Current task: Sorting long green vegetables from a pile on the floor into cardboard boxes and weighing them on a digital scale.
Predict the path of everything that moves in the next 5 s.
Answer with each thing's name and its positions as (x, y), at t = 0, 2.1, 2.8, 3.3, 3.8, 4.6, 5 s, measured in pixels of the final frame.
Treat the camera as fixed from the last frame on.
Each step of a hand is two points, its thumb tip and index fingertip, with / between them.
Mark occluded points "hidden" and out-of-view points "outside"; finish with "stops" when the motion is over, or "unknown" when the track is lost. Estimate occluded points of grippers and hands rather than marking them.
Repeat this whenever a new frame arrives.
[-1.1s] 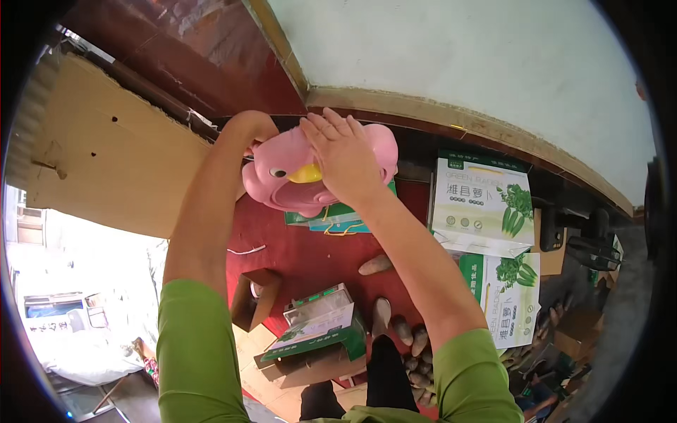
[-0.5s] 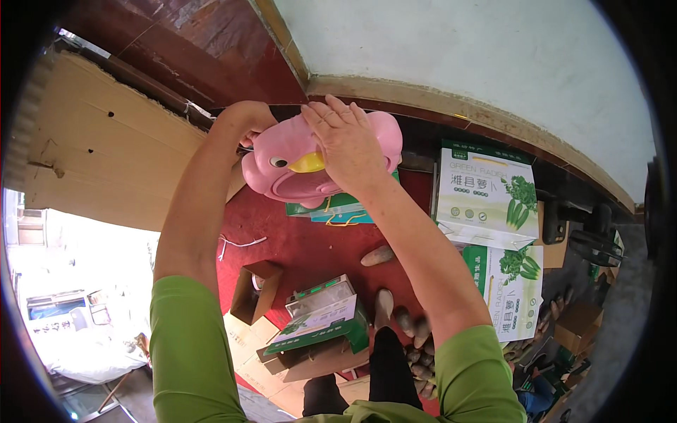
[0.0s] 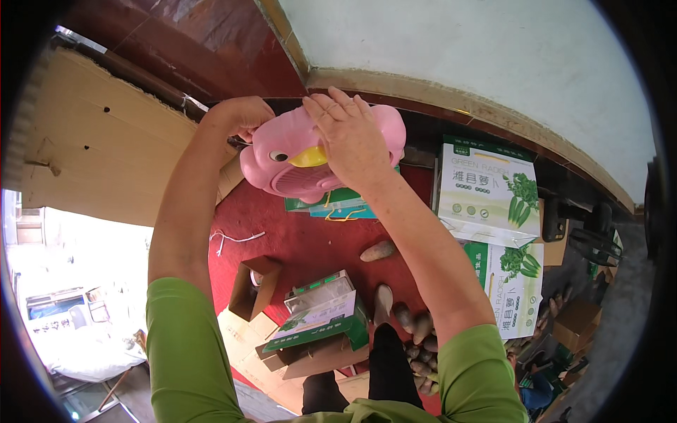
left hand: (279, 129)/(274, 131) (272, 133)/(268, 133) (277, 189)/(274, 194) (281, 178)/(279, 184) (283, 153)/(282, 160) (282, 122)/(284, 130) (278, 109)/(283, 117)
right hand: (324, 132)/(311, 102) (322, 125)/(310, 100) (323, 118)/(315, 97) (324, 114)/(318, 93) (322, 117)/(315, 97) stops

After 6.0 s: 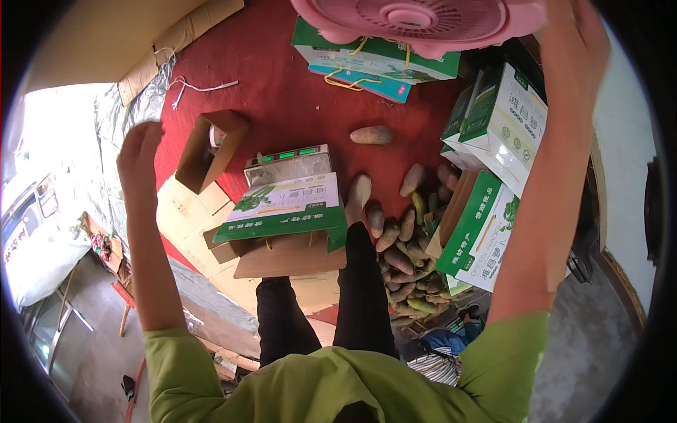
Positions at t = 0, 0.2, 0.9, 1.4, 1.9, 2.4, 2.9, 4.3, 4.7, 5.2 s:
left hand: (150, 131)/(155, 125) (152, 198)/(156, 193) (191, 243)/(194, 238) (200, 247)/(204, 229) (212, 257)/(205, 252) (259, 262)/(251, 257) (249, 256)/(248, 248) (245, 258)/(245, 255) (262, 267)/(261, 266) (267, 272)/(268, 271)

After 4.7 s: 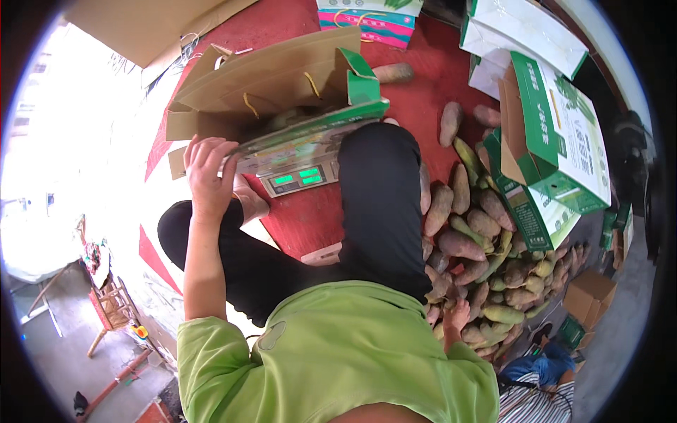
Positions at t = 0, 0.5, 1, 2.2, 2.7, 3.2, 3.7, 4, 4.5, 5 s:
long green radish: hidden (507, 213) (347, 50) hidden hidden (290, 110) stops
brownish green radish with thin root: hidden hidden hidden hidden hidden hidden (530, 254) (516, 125) (253, 66) (276, 116)
left hand: (235, 154)/(233, 145) (241, 164)/(241, 158) (241, 160)/(240, 156) (210, 142)/(212, 133) (190, 142)/(188, 132) (208, 145)/(208, 137) (220, 146)/(217, 134) (239, 157)/(237, 149) (245, 163)/(242, 153) (238, 156)/(234, 142)
right hand: (448, 308)/(456, 299) (518, 228)/(536, 216) (332, 41)/(330, 2) (440, 252)/(443, 247) (506, 284)/(505, 286) (533, 288)/(532, 287) (571, 271)/(568, 266) (599, 164)/(589, 162) outside (266, 71)/(275, 75)

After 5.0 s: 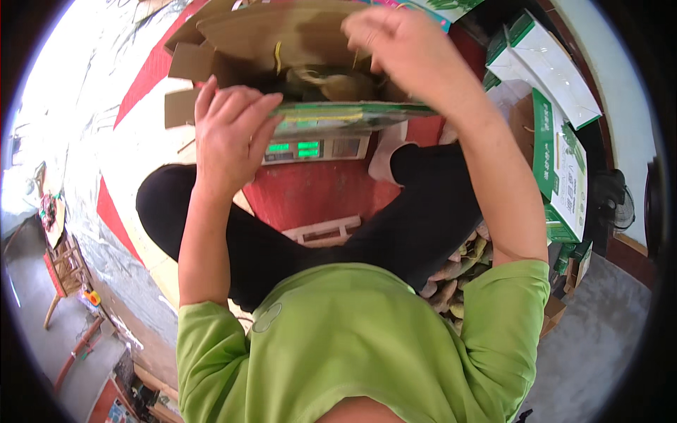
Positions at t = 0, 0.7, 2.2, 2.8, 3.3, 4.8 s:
green and white cardboard radish box: (307, 74) (307, 74) (316, 76) (146, 88) (116, 278) (203, 341)
left hand: (275, 117)/(277, 100) (253, 102)/(253, 86) (294, 95)/(294, 93) (118, 148)/(122, 145) (126, 328)/(129, 322) (227, 345)/(225, 343)
right hand: (360, 32)/(359, 40) (470, 56)/(462, 52) (396, 15)/(394, 11) outside (98, 224)/(102, 214) (250, 331)/(249, 336)

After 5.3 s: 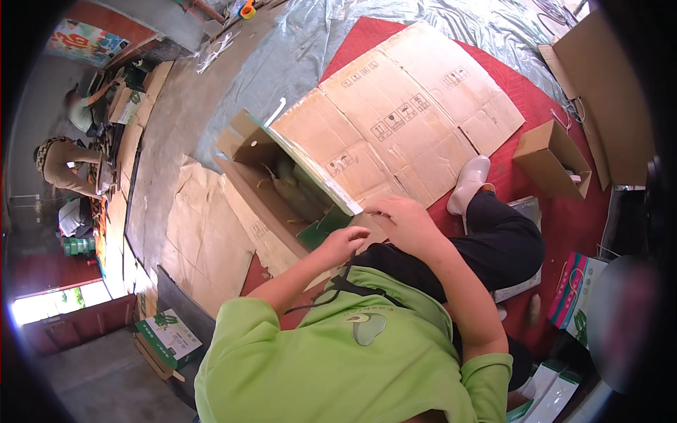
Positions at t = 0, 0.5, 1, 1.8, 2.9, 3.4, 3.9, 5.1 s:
green and white cardboard radish box: hidden hidden outside outside (505, 421) (596, 328) (574, 260) (571, 286)
left hand: (363, 245)/(367, 234) (369, 232)/(361, 206) (374, 221)/(379, 200) (404, 225)/(415, 214) (400, 211)/(401, 208) (491, 220)/(502, 217) (535, 247)/(547, 249) (585, 273)/(586, 274)
right hand: (378, 216)/(371, 211) (482, 219)/(478, 209) (538, 254)/(539, 242) outside outside (553, 419)/(559, 411) (565, 325)/(564, 320) (584, 327)/(584, 321)

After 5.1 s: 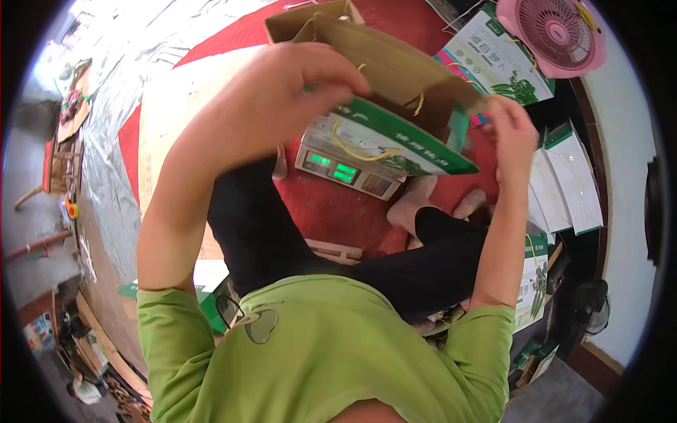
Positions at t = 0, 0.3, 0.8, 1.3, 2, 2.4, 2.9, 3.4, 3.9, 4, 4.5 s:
green and white cardboard radish box: (386, 111) (380, 101) (371, 105) (373, 106) (385, 98) (380, 103) (389, 104) (397, 108) (407, 110) stops
left hand: (335, 97)/(348, 92) (345, 73)/(356, 65) (342, 97)/(356, 82) (345, 92)/(356, 79) (345, 116)/(354, 111) (348, 120)/(360, 116) (352, 115)/(359, 110) (365, 111)/(372, 107) (353, 105)/(362, 100) (350, 101)/(358, 97) (351, 96)/(365, 80)
right hand: (489, 104)/(483, 99) (415, 107)/(417, 98) (413, 114)/(413, 117) (410, 138)/(406, 142) (451, 130)/(444, 116) (428, 126)/(424, 125) (473, 146)/(472, 132) (473, 144)/(471, 124) (498, 176)/(503, 160) (488, 211)/(494, 201) (403, 287)/(404, 283)

